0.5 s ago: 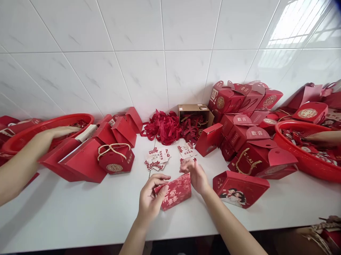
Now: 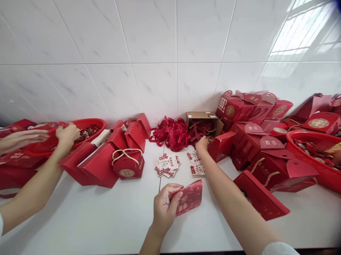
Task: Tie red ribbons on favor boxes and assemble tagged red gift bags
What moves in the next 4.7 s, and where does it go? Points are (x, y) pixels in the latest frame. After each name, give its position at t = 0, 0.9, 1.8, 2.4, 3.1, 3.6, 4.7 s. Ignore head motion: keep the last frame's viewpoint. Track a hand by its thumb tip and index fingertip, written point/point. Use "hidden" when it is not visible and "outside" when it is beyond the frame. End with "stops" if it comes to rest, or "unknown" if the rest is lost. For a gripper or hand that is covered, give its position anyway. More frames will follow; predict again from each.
red floral favor box: (186, 198) (193, 199) (195, 206) (196, 199) (200, 201) (223, 202) (237, 219)
red ribbon loop with gold pin: hidden (207, 214) outside (196, 199) (191, 195) (202, 191) (219, 215)
left hand: (179, 191)/(181, 191) (201, 192)/(208, 183) outside (187, 184)/(177, 166) (193, 196)/(190, 193) (190, 195)/(186, 197) (221, 210)/(227, 204)
right hand: (195, 136)/(199, 135) (211, 191)/(216, 194) outside (200, 203)/(201, 201) (199, 191)/(204, 178) (218, 188)/(228, 193) (230, 218)/(243, 219)

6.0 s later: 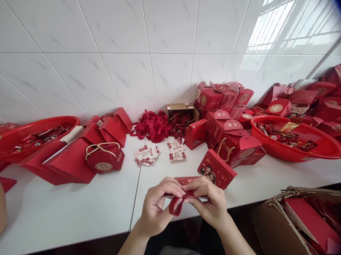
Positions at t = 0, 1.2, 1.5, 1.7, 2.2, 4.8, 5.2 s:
red floral favor box: (186, 188) outside outside hidden outside hidden hidden
red ribbon loop with gold pin: (176, 205) (245, 202) (294, 236) hidden hidden hidden hidden
red ribbon loop with gold pin: hidden hidden hidden hidden hidden (187, 144) (200, 191)
left hand: (180, 200)/(183, 203) (255, 207)/(245, 201) unknown
right hand: (185, 201)/(194, 202) outside unknown

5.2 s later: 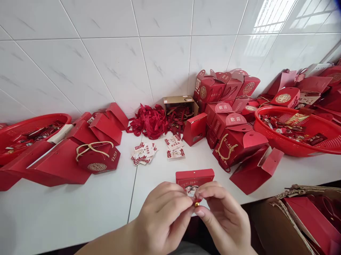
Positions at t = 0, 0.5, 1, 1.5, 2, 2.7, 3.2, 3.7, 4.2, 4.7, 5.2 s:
red favor box with couple picture: (194, 181) (194, 181) (194, 181) (194, 181) (194, 184) (191, 186) (186, 210) (194, 217) (197, 208) (194, 211) (190, 213)
red ribbon loop with gold pin: (196, 203) (179, 240) (181, 230) (188, 227) (198, 187) (186, 187) (172, 210) (186, 219) (183, 217) (186, 219) (181, 216)
left hand: (186, 208)/(197, 209) (183, 229)/(185, 231) (184, 220)/(181, 235) (188, 217)/(186, 233) (187, 175)/(189, 179) (186, 191)/(175, 179) (153, 198)/(153, 197) (180, 208)/(193, 222) (180, 222)/(189, 217) (180, 200)/(180, 197) (183, 205)/(186, 206)
right hand: (198, 207)/(201, 200) (183, 232)/(185, 241) (188, 233)/(175, 242) (196, 227)/(184, 236) (200, 187)/(200, 190) (196, 176)/(201, 173) (192, 211)/(201, 206) (199, 218)/(207, 211) (200, 210)/(207, 209) (194, 211)/(199, 212) (192, 209)/(196, 212)

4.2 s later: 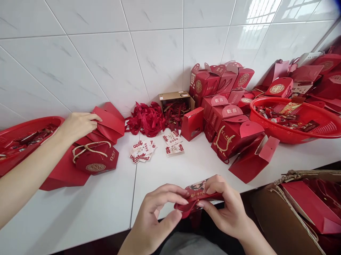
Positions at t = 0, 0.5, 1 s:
red favor box with couple picture: (197, 198) (194, 202) (191, 204)
left hand: (181, 212)/(189, 207) (181, 192)/(180, 189) (184, 197)/(187, 197)
right hand: (200, 199)/(207, 198) (195, 201)/(199, 202) (192, 200)/(196, 202)

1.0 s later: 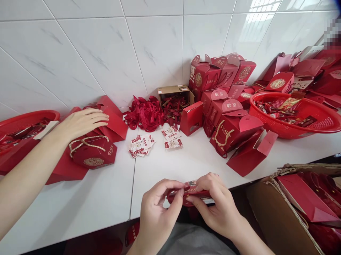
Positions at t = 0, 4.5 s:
red gift bag with cutout window: (251, 153) (276, 167)
left hand: (182, 189)/(185, 189) (203, 175)/(199, 164)
right hand: (190, 193)/(194, 194) (305, 161)/(300, 156)

